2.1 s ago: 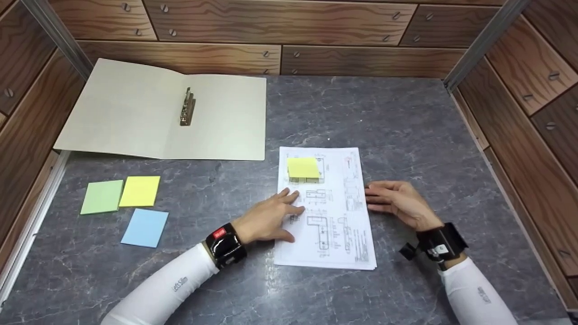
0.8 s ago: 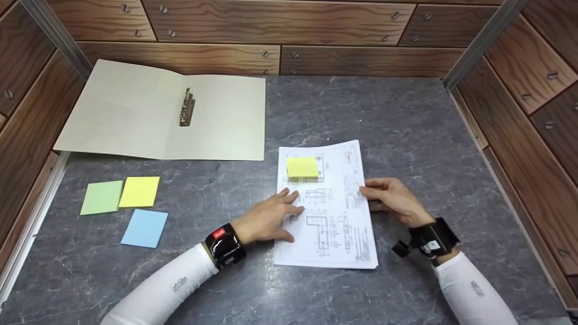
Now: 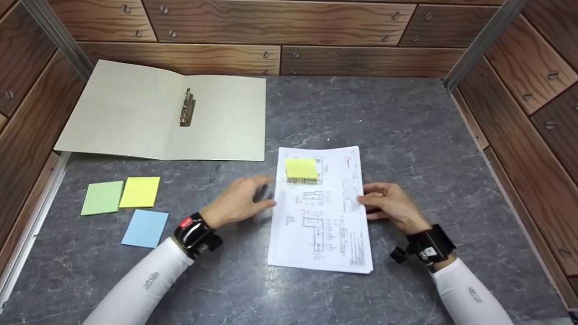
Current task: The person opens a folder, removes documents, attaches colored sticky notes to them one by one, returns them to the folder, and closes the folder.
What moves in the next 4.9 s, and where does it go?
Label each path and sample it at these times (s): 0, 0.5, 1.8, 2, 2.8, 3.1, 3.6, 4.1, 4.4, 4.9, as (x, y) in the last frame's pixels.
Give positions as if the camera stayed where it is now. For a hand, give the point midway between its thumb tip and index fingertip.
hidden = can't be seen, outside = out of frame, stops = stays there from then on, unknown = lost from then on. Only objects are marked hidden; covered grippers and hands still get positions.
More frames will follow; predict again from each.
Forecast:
beige clip folder: (172, 114) (172, 114) (172, 113) (171, 113) (179, 114) (189, 119) (213, 132) (235, 143) (243, 148) (258, 156)
stack of technical drawings with yellow sticky note: (320, 208) (317, 208) (331, 192) (332, 190) (337, 181) (338, 178) (346, 167) (341, 165) (335, 166) (333, 165)
left hand: (284, 195) (208, 159) (137, 153) (137, 153) (149, 151) (160, 155) (180, 167) (201, 178) (210, 184) (225, 193)
right hand: (363, 198) (361, 198) (375, 188) (376, 187) (381, 179) (383, 175) (391, 167) (385, 164) (379, 165) (377, 164)

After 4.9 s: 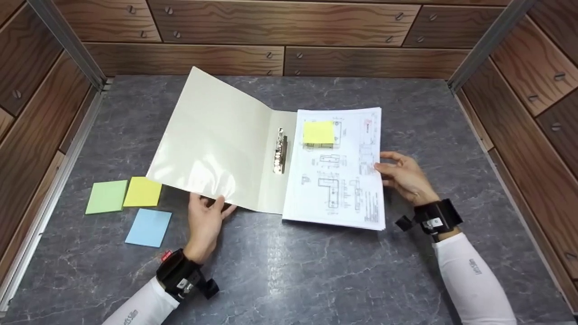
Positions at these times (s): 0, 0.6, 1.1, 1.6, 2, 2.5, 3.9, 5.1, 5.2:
left hand: (228, 193) (199, 182) (174, 162) (176, 169) (179, 175) (182, 179) stops

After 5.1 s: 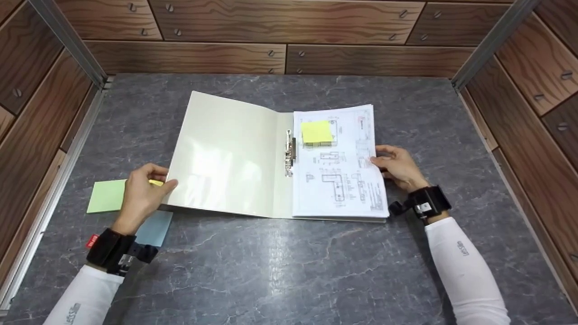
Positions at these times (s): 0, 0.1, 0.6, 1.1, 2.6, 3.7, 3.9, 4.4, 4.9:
right hand: (377, 158) (377, 158) (379, 159) (377, 159) (374, 160) (324, 141) (310, 135) (294, 133) (292, 140)

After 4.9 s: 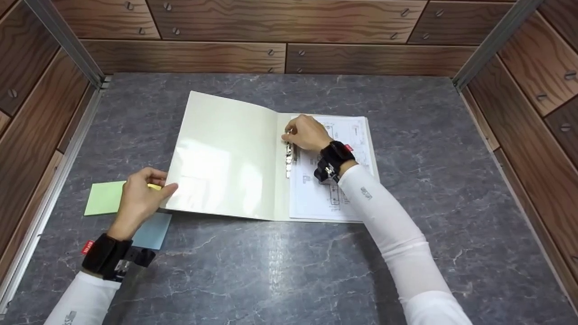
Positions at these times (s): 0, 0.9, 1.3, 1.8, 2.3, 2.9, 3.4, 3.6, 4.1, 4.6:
right hand: (293, 141) (294, 139) (294, 144) (297, 154) (298, 163) (298, 168) (295, 171) (296, 171) (298, 177) (298, 183)

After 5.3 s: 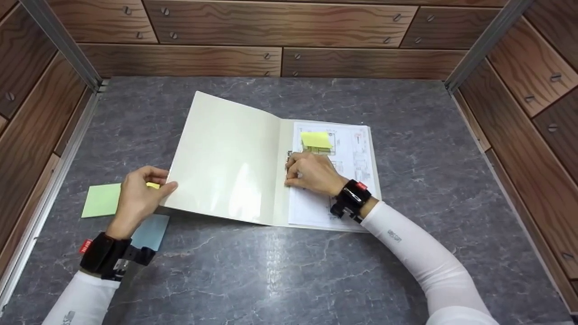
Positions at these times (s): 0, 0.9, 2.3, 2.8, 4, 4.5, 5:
beige clip folder: (275, 167) (275, 167) (274, 167) (275, 167) (268, 166) (262, 165) (258, 164)
stack of technical drawings with yellow sticky note: (334, 173) (334, 173) (334, 173) (334, 173) (324, 171) (317, 169) (313, 168)
left hand: (184, 184) (184, 184) (186, 182) (188, 179) (196, 167) (225, 168) (249, 172)
right hand: (296, 188) (295, 188) (369, 161) (381, 168) (369, 166) (362, 164) (357, 162)

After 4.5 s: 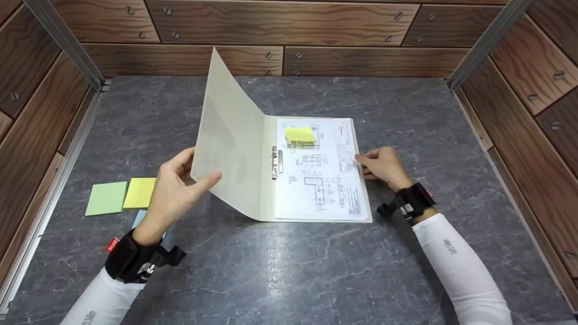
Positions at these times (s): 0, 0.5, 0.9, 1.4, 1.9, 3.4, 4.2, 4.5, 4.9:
beige clip folder: (264, 163) (260, 163) (258, 162) (264, 153) (283, 139) (303, 145) (305, 150) (306, 152) (306, 156)
left hand: (227, 166) (250, 170) (264, 175) (273, 180) (280, 189) (286, 199) (287, 201) (287, 198) (288, 193)
right hand: (363, 162) (359, 160) (355, 159) (354, 159) (354, 159) (350, 157) (342, 187) (342, 191) (341, 196)

